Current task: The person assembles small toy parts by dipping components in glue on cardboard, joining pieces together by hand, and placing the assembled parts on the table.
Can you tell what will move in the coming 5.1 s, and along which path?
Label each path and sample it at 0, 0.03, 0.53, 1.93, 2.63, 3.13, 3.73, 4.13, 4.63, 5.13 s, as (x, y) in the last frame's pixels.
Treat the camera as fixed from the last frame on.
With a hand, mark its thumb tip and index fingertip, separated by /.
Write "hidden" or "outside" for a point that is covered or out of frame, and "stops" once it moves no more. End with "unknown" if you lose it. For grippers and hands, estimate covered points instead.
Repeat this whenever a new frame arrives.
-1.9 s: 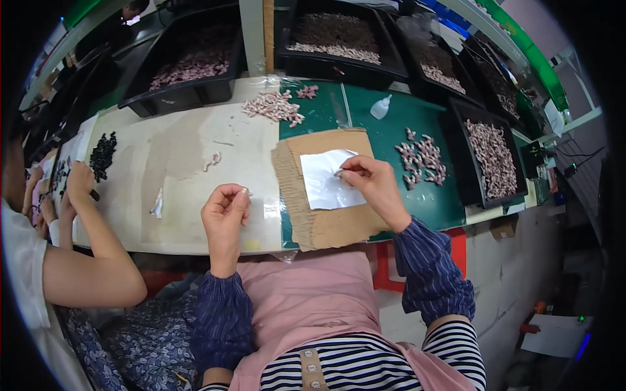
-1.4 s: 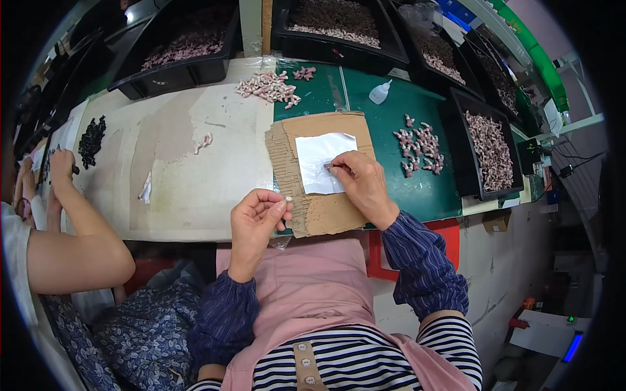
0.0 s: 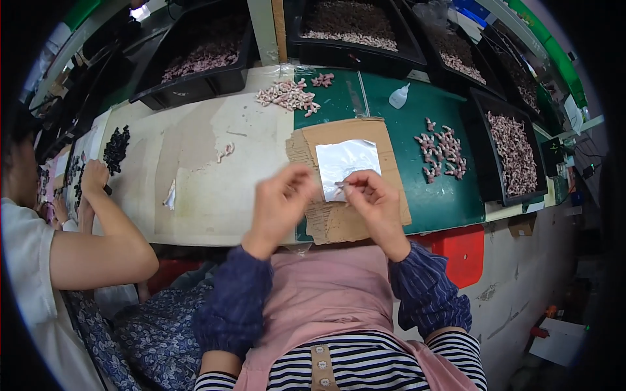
mauve toy torso: (341, 185) (345, 181) (356, 172) (333, 195) (340, 208) (438, 143) hidden hidden hidden hidden
pale pink toy limb: (338, 193) (343, 188) (356, 181) (336, 206) (339, 219) hidden hidden hidden hidden hidden
pale pink toy limb: hidden hidden hidden (326, 200) (332, 211) hidden hidden hidden hidden hidden
mauve toy torso: hidden hidden hidden hidden hidden hidden hidden (335, 83) (355, 112) (358, 173)
pale pink toy limb: hidden hidden hidden hidden hidden hidden hidden hidden (223, 155) (297, 204)
left hand: (308, 181)/(306, 175) (302, 167)/(299, 163) (306, 112)/(303, 107) (322, 204)/(323, 197) (327, 218)/(329, 212) (330, 208)/(334, 201) (293, 202)/(294, 196) (256, 190)/(256, 183) (219, 162)/(216, 155) (291, 202)/(295, 195)
right hand: (344, 192)/(345, 186) (349, 186)/(349, 180) (361, 174)/(361, 167) (340, 195)/(341, 186) (344, 212)/(343, 207) (436, 146)/(436, 142) (358, 92)/(352, 87) (340, 82)/(337, 76) (360, 112)/(356, 108) (363, 175)/(363, 171)

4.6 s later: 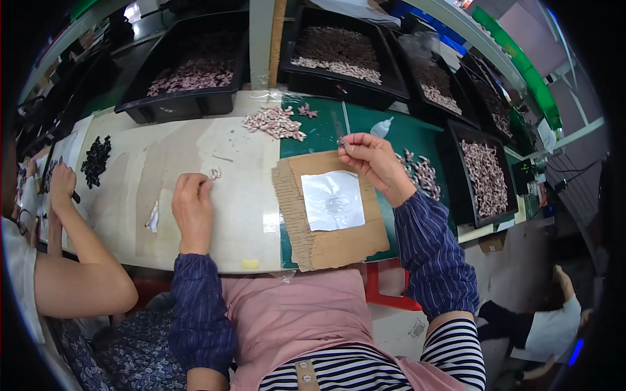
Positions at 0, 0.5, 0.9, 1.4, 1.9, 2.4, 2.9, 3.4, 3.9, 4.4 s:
mauve toy torso: (342, 144) (342, 202) (335, 202) (333, 203) (316, 231) (326, 214) (347, 210) (340, 205) (339, 200) (328, 215)
pale pink toy limb: (211, 177) (286, 230) (298, 239) (305, 235) (309, 236) (323, 222) (343, 219) (339, 213) (334, 218) (329, 223)
pale pink toy limb: hidden hidden hidden hidden hidden hidden hidden (273, 183) (294, 227) (306, 230)
left hand: (207, 184)/(205, 177) (280, 228)/(284, 222) (292, 236)/(296, 232) (297, 238)/(300, 232) (304, 240)/(305, 235) (313, 226)/(312, 217) (276, 133)/(274, 127) (273, 184)/(271, 184) (287, 230)/(291, 221) (301, 234)/(302, 226)
right hand: (348, 143)/(344, 140) (348, 203)/(348, 200) (343, 204)/(344, 201) (343, 205)/(344, 201) (323, 234)/(325, 228) (332, 218)/(331, 213) (349, 214)/(349, 204) (346, 204)/(343, 196) (345, 200)/(343, 196) (335, 214)/(334, 209)

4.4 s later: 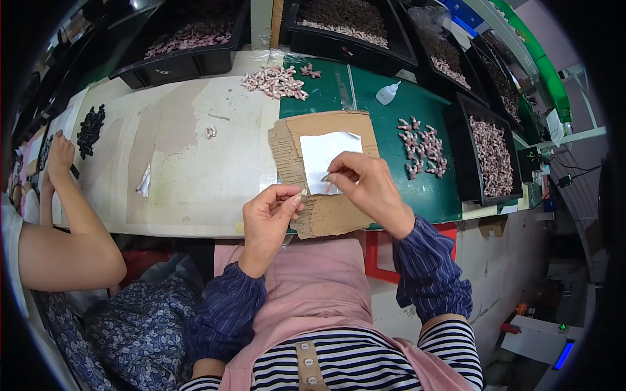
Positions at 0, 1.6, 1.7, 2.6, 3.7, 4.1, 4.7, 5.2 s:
mauve toy torso: (328, 178) (432, 182) (432, 179) hidden hidden hidden hidden hidden
mauve toy torso: hidden hidden hidden (330, 74) (336, 164) (332, 165) (315, 193) (312, 198)
pale pink toy limb: hidden hidden hidden (215, 131) (285, 203) (294, 200) (308, 199) (309, 202)
left hand: (298, 197)/(299, 188) (276, 192)/(279, 185) (268, 189)/(271, 182) (206, 138)/(207, 130) (281, 202)/(283, 198) (290, 204)/(291, 197) (300, 207)/(299, 201) (300, 209)/(306, 204)
right hand: (335, 177)/(335, 172) (428, 179)/(431, 177) (430, 178)/(434, 175) (328, 76)/(332, 74) (344, 168)/(344, 163) (343, 168)/(344, 165) (323, 196)/(327, 191) (318, 203)/(321, 200)

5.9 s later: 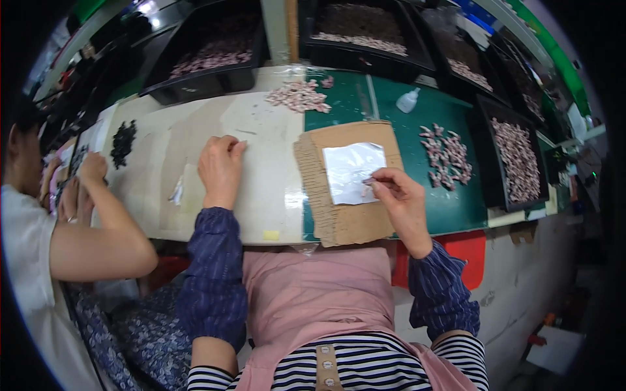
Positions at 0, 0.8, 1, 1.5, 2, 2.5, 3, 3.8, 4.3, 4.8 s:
mauve toy torso: (369, 182) (362, 181) (362, 177) (349, 188) (341, 208) (348, 218) (355, 222) (362, 205) (365, 200) (365, 196)
pale pink toy limb: (370, 191) (361, 189) (362, 186) (351, 197) (338, 218) (344, 228) (351, 232) (358, 215) (361, 210) (361, 206)
pale pink toy limb: (238, 145) (326, 207) (328, 207) (328, 204) (335, 211) (341, 218) (345, 222) (253, 172) (247, 169) (240, 167)
pale pink toy limb: hidden hidden hidden hidden hidden hidden hidden hidden (271, 99) (289, 131)
left hand: (236, 146)/(233, 144) (325, 207)/(324, 203) (325, 207)/(325, 203) (325, 206)/(327, 199) (328, 214)/(329, 208) (330, 222)/(333, 217) (338, 227)/(337, 218) (247, 175)/(248, 170) (269, 107)/(267, 105) (276, 139)/(274, 138)
right hand: (372, 183)/(371, 176) (367, 173)/(367, 175) (367, 171)/(368, 174) (356, 187)/(355, 182) (349, 210)/(348, 202) (357, 220)/(357, 212) (365, 224)/(364, 215) (370, 209)/(369, 202) (372, 204)/(371, 198) (372, 200)/(370, 193)

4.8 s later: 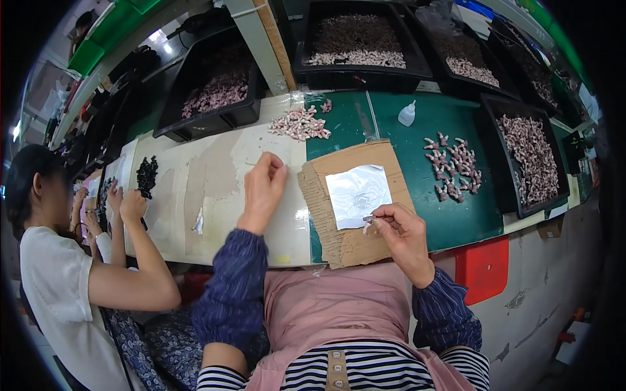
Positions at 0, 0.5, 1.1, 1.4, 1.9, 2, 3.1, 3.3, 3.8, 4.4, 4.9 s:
mauve toy torso: (370, 219) (359, 215) (357, 219) (354, 225) (347, 233) (349, 234) (432, 187) (444, 184) hidden hidden hidden
pale pink toy limb: (366, 229) (356, 224) (352, 230) (350, 236) (341, 242) (344, 244) (426, 188) hidden hidden hidden hidden
pale pink toy limb: (296, 161) (320, 209) (346, 219) (346, 225) (343, 232) hidden hidden hidden hidden hidden hidden
mauve toy torso: hidden hidden hidden hidden hidden hidden hidden hidden hidden (333, 111) (356, 122)
left hand: (285, 169)/(283, 168) (315, 194)/(321, 203) (337, 212)/(340, 212) (341, 221)/(344, 221) (341, 228)/(339, 228) (337, 232)/(336, 234) (335, 224)/(337, 219) (323, 226)/(325, 223) (311, 220)/(313, 216) (271, 218)/(272, 213) (253, 201)/(250, 198)
right hand: (376, 222)/(374, 216) (365, 220)/(365, 212) (367, 223)/(368, 213) (365, 228)/(365, 220) (351, 235)/(353, 226) (354, 233)/(354, 224) (435, 190)/(438, 188) (445, 184)/(449, 182) (430, 169)/(431, 164) (340, 113)/(341, 108) (365, 117)/(360, 113)

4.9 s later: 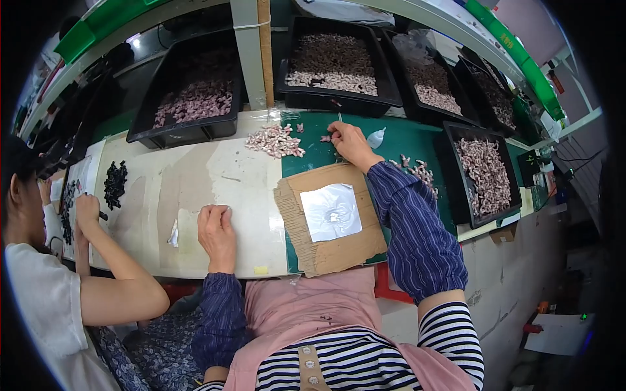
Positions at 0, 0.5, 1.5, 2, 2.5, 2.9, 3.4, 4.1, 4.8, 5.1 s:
pale pink toy limb: (223, 207) (220, 204) (281, 230) (290, 235) (302, 234) (308, 236) (311, 236) (338, 225) (333, 223) (333, 222)
mauve toy torso: (326, 139) (329, 135) (337, 214) (337, 212) (327, 219) (314, 234) (314, 231) (340, 217) (335, 215) (336, 213)
pale pink toy limb: hidden hidden hidden hidden hidden hidden hidden hidden (285, 197) (298, 218)
left hand: (227, 213)/(225, 209) (220, 207)/(219, 204) (275, 229)/(282, 226) (283, 233)/(288, 230) (296, 233)/(299, 231) (304, 237)/(304, 235) (307, 236)/(306, 233) (276, 157)/(275, 153) (278, 196)/(280, 193) (293, 218)/(294, 213)
right hand: (335, 135)/(331, 131) (331, 137)/(331, 131) (345, 217)/(344, 212) (343, 214)/(343, 211) (333, 223)/(334, 217) (321, 236)/(321, 230) (316, 235)/(316, 233) (344, 219)/(344, 212) (339, 214)/(338, 210) (342, 212)/(342, 210)

